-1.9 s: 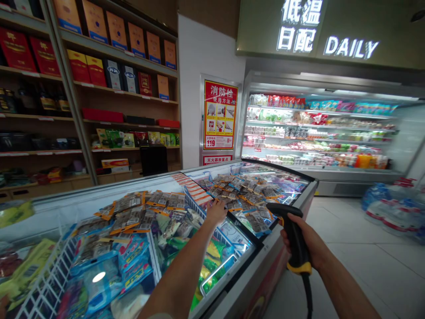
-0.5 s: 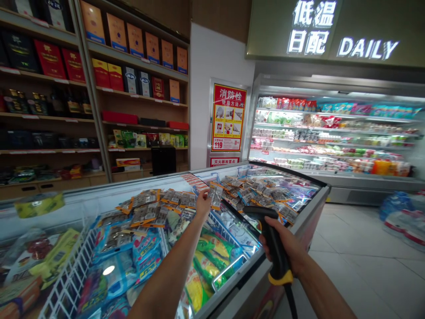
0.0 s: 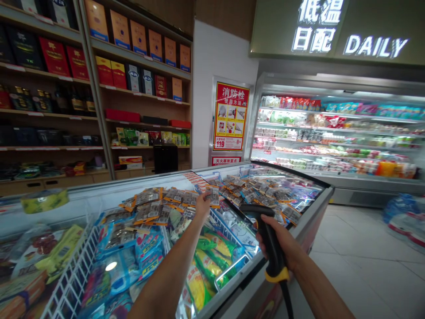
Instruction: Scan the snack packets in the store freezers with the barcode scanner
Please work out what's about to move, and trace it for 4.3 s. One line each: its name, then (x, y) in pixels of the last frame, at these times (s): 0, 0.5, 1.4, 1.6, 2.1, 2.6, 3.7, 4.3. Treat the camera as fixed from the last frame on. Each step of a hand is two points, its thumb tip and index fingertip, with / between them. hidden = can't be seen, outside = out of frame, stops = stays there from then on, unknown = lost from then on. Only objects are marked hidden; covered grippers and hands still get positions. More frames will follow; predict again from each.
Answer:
black and yellow barcode scanner: (268, 239) (266, 232) (305, 234) (320, 239) (341, 250) (330, 245) (276, 234) (298, 235)
clear snack packet with orange edge: (216, 194) (214, 195) (184, 195) (187, 197) (187, 197) (187, 197) (187, 197) hidden
clear snack packet with blue edge: hidden hidden hidden hidden (269, 224) (259, 209) (214, 192) (179, 193)
right hand: (261, 216)/(257, 226) (259, 212)/(255, 222) (298, 216)/(295, 223) (312, 222)/(308, 227) (331, 231)/(326, 236) (320, 226)/(315, 232) (267, 213)/(262, 222) (290, 216)/(286, 224)

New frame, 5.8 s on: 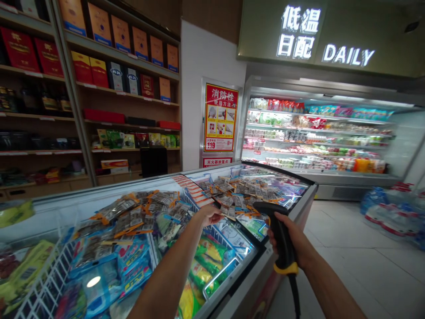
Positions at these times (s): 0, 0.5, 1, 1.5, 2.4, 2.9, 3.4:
black and yellow barcode scanner: (281, 234) (276, 235) (263, 242) (263, 240) (254, 236) (262, 235) (277, 233)
clear snack packet with blue edge: (227, 212) (225, 210) (209, 196) (209, 196) (206, 198) (189, 203) (136, 210)
left hand: (222, 213)/(221, 211) (217, 210)/(216, 209) (207, 205)/(204, 203) (205, 206)/(204, 202) (202, 207)/(204, 200) (192, 208)/(191, 201) (160, 207)/(160, 201)
right hand: (273, 214)/(268, 223) (269, 215)/(263, 223) (255, 219)/(251, 230) (255, 217)/(250, 228) (247, 212)/(241, 223) (254, 213)/(250, 223) (269, 213)/(265, 223)

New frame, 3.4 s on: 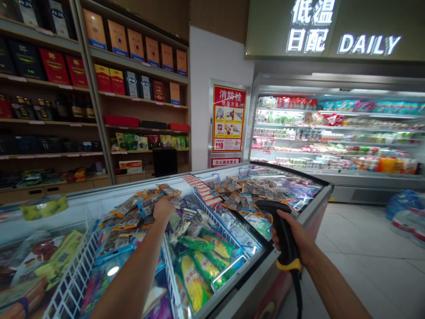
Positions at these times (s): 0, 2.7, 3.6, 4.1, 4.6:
black and yellow barcode scanner: (284, 232) (300, 234) (312, 240) (278, 238) (270, 236)
clear snack packet with blue edge: hidden hidden (243, 205) (224, 199) hidden
right hand: (275, 212)/(272, 221) (293, 216)/(289, 224) (302, 220)/(297, 227) (271, 216)/(266, 225) (261, 214)/(257, 224)

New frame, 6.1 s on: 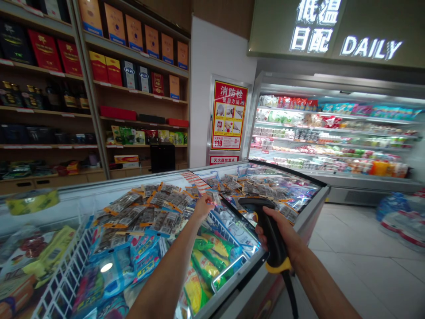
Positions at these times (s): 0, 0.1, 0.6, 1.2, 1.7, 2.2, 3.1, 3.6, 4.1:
black and yellow barcode scanner: (270, 231) (269, 230) (274, 230) (300, 232) (313, 236) (281, 236) (279, 234) (293, 231) (305, 231)
clear snack packet with blue edge: (214, 198) (214, 198) (195, 198) (181, 214) (181, 214) (181, 214) hidden hidden hidden
clear snack packet with orange edge: hidden hidden hidden hidden (242, 204) (226, 196) (190, 200) (183, 202) hidden
left hand: (212, 207)/(212, 203) (213, 207)/(212, 204) (194, 210)/(196, 209) (207, 199)/(205, 199) (243, 210)/(242, 198) (225, 205)/(225, 192) (186, 207)/(192, 197) (190, 195)/(189, 189) (205, 194)/(200, 194)
right hand: (261, 208)/(256, 218) (261, 208)/(256, 219) (267, 209)/(261, 218) (293, 214)/(288, 221) (304, 218)/(299, 225) (272, 214)/(268, 223) (270, 214)/(266, 222) (285, 213)/(281, 220) (297, 215)/(292, 222)

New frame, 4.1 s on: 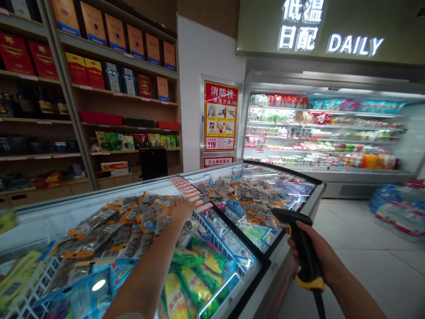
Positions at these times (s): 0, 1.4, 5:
black and yellow barcode scanner: (303, 244) (279, 245) (305, 242)
left hand: (194, 203)/(189, 202) (205, 213)/(212, 209) (216, 205)/(212, 200)
right hand: (293, 224)/(288, 232) (271, 222)/(267, 232) (305, 219)/(294, 229)

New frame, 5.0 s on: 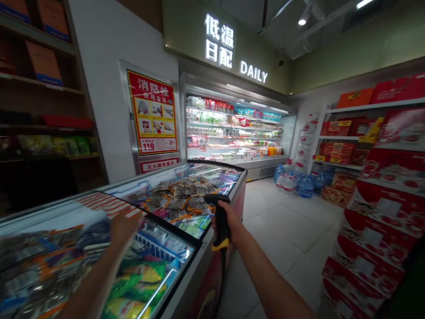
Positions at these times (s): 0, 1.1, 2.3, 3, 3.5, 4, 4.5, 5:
black and yellow barcode scanner: (220, 219) (192, 235) (204, 225) (222, 221) (224, 222) (199, 232) (190, 234) (196, 232)
clear snack packet with orange edge: hidden (134, 217) (41, 301) stops
clear snack packet with orange edge: hidden hidden hidden hidden (170, 213) (153, 211) (149, 211) (84, 233)
left hand: (147, 215)/(142, 211) (137, 230)/(142, 214) (63, 247)/(71, 235) (164, 216)/(161, 211) (174, 214)/(176, 210) (151, 220)/(156, 210) (144, 225)/(149, 209) (82, 241)/(89, 223)
right hand: (220, 202)/(214, 212) (187, 216)/(182, 227) (199, 211)/(198, 221) (217, 208)/(214, 216) (219, 208)/(217, 215) (193, 214)/(189, 224) (184, 216)/(179, 227) (189, 215)/(187, 224)

